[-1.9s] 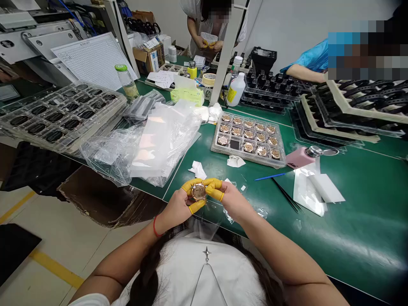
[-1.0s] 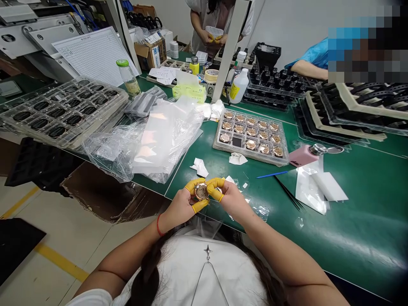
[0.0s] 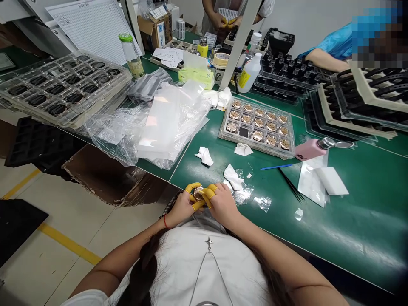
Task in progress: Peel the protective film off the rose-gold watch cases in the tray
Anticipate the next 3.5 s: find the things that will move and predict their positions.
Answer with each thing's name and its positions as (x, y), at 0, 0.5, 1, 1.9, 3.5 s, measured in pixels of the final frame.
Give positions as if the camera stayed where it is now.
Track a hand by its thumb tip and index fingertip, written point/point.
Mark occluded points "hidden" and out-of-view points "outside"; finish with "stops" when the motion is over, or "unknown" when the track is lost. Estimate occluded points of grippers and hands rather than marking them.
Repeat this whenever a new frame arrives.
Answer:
rose-gold watch case: (198, 194) (198, 192) (198, 193) (231, 142) (245, 130)
white card with yellow tape: (205, 195) (203, 190) (203, 191) (230, 175) (230, 175)
left hand: (205, 201)/(200, 186) (205, 201)/(201, 185) (205, 201)/(202, 186) (188, 205)/(186, 181) (143, 152)/(133, 131)
right hand: (207, 196)/(204, 197) (208, 191)/(202, 193) (211, 193)/(200, 194) (232, 143)/(234, 136) (163, 145)/(157, 140)

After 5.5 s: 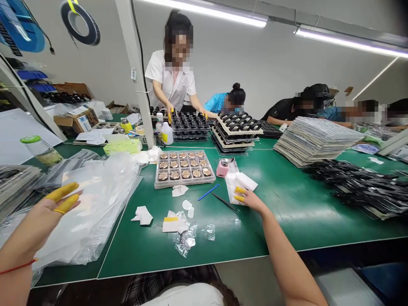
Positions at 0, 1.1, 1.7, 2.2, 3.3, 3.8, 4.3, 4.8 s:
rose-gold watch case: (186, 174) (186, 174) (186, 174) (186, 174) (156, 216) (127, 245) (132, 248) (133, 236)
small white wiping cloth: (143, 216) (143, 216) (143, 216) (143, 216) (143, 216) (143, 216) (138, 248) (151, 220)
clear plastic film sheet: (235, 186) (181, 207) (163, 217) (147, 231) (157, 260) (140, 272) (139, 281) (142, 256)
left hand: (91, 197)/(86, 185) (160, 215)/(174, 207) (161, 214)/(154, 197) (137, 233)/(140, 214) (151, 243)/(147, 220) (131, 250)/(129, 234) (142, 255)/(142, 232) (138, 243)/(134, 225)
right hand: (236, 197)/(234, 192) (195, 215)/(193, 205) (175, 218)/(173, 217) (152, 230)/(148, 209) (153, 209)/(154, 207) (147, 217)/(144, 216) (140, 245)/(132, 251) (154, 241)/(152, 232)

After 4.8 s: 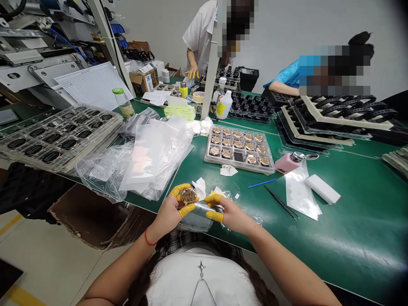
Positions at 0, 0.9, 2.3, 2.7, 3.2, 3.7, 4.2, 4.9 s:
rose-gold watch case: (189, 196) (195, 204) (191, 222) (191, 222) (191, 222) (227, 169) (239, 156) (239, 156)
white card with yellow tape: hidden hidden (216, 199) (197, 224) (197, 209) (210, 199) stops
clear plastic film sheet: (197, 217) (200, 227) (194, 255) (190, 255) (190, 254) (202, 243) stops
left hand: (196, 205)/(190, 188) (200, 213)/(198, 195) (197, 232)/(192, 214) (197, 233)/(193, 214) (196, 233)/(193, 214) (206, 221)/(203, 200) (203, 218)/(205, 204) (202, 218)/(204, 205)
right hand: (207, 209)/(205, 199) (209, 202)/(210, 205) (220, 203)/(219, 201) (204, 221)/(196, 221) (203, 206)/(198, 206) (226, 168)/(225, 164) (251, 156)/(251, 156) (250, 159)/(250, 156)

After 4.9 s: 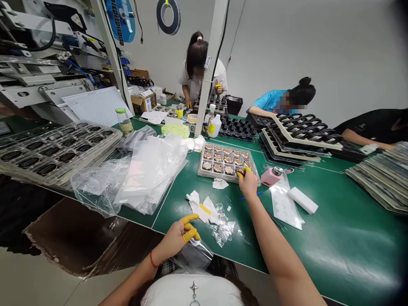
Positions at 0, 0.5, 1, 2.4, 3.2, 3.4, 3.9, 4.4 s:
rose-gold watch case: (241, 171) (191, 231) (179, 226) (184, 223) (181, 232) (181, 238) stops
small white wiping cloth: (193, 198) (193, 198) (178, 223) (188, 199) stops
white card with yellow tape: (203, 211) hidden hidden hidden (201, 222) (201, 222) (199, 222) (188, 230)
clear plastic film sheet: (196, 253) (195, 255) (186, 250) (191, 246) (186, 267) (185, 275) stops
left hand: (197, 229)/(198, 217) (195, 243)/(195, 218) (189, 230)/(187, 213) (189, 232)/(188, 212) (187, 242)/(184, 223) (187, 246)/(183, 228) (189, 245)/(185, 226) (188, 245)/(186, 226)
right hand: (238, 173)/(239, 171) (189, 219)/(185, 203) (187, 221)/(183, 222) (189, 219)/(192, 223) (199, 226)/(199, 222) (204, 229)/(203, 218) (200, 226)/(196, 217) (193, 229)/(185, 232)

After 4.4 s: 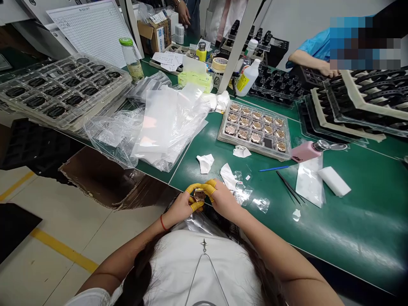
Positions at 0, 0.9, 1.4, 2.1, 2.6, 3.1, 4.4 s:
rose-gold watch case: (199, 195) (199, 194) (200, 194) (199, 194) (199, 194) (205, 189) (270, 142)
white card with yellow tape: (205, 190) (205, 195) (206, 195) (205, 193) (216, 180) (222, 180) (222, 180)
clear plastic film sheet: (200, 224) (199, 224) (199, 223) (198, 223) (199, 225) (209, 218) (210, 207)
left hand: (204, 203)/(202, 187) (203, 203)/(203, 187) (203, 203)/(203, 187) (203, 203)/(202, 187) (204, 203)/(201, 187) (212, 200)/(209, 182) (212, 185)/(209, 174)
right hand: (210, 191)/(201, 192) (212, 196)/(206, 197) (211, 194)/(205, 196) (213, 196)/(208, 198) (219, 181)/(215, 175) (211, 189)/(207, 191) (287, 138)/(283, 137)

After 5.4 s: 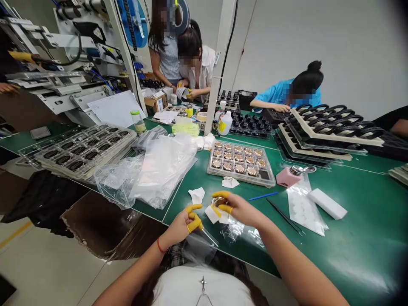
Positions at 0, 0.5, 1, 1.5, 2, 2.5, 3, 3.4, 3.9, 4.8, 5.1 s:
rose-gold watch case: (219, 202) (189, 221) (194, 217) (197, 217) (203, 216) (198, 217) (183, 206) (185, 213) (189, 215) (193, 221) (194, 221)
small white wiping cloth: (196, 196) (196, 197) (299, 169) (297, 170) (215, 208) (202, 216) (203, 195) stops
clear plastic film sheet: (201, 245) (197, 245) (201, 243) (203, 242) (208, 243) (202, 243) (194, 225) (193, 231) (196, 236) (198, 247) (199, 247)
left hand: (202, 222)/(203, 208) (191, 231)/(193, 211) (199, 226)/(198, 209) (201, 225)/(199, 208) (209, 227)/(206, 208) (207, 228)/(204, 210) (190, 214)/(183, 199) (189, 221)/(188, 205) (193, 224)/(191, 206) (198, 231)/(197, 213) (199, 232)/(198, 214)
right hand: (221, 204)/(215, 195) (195, 200)/(196, 196) (294, 168)/(291, 168) (298, 171)/(296, 172) (219, 210)/(217, 209) (203, 214)/(199, 216) (204, 222)/(200, 212) (204, 218)/(202, 215) (204, 215)/(204, 218) (196, 216)/(197, 220) (197, 217)/(200, 222)

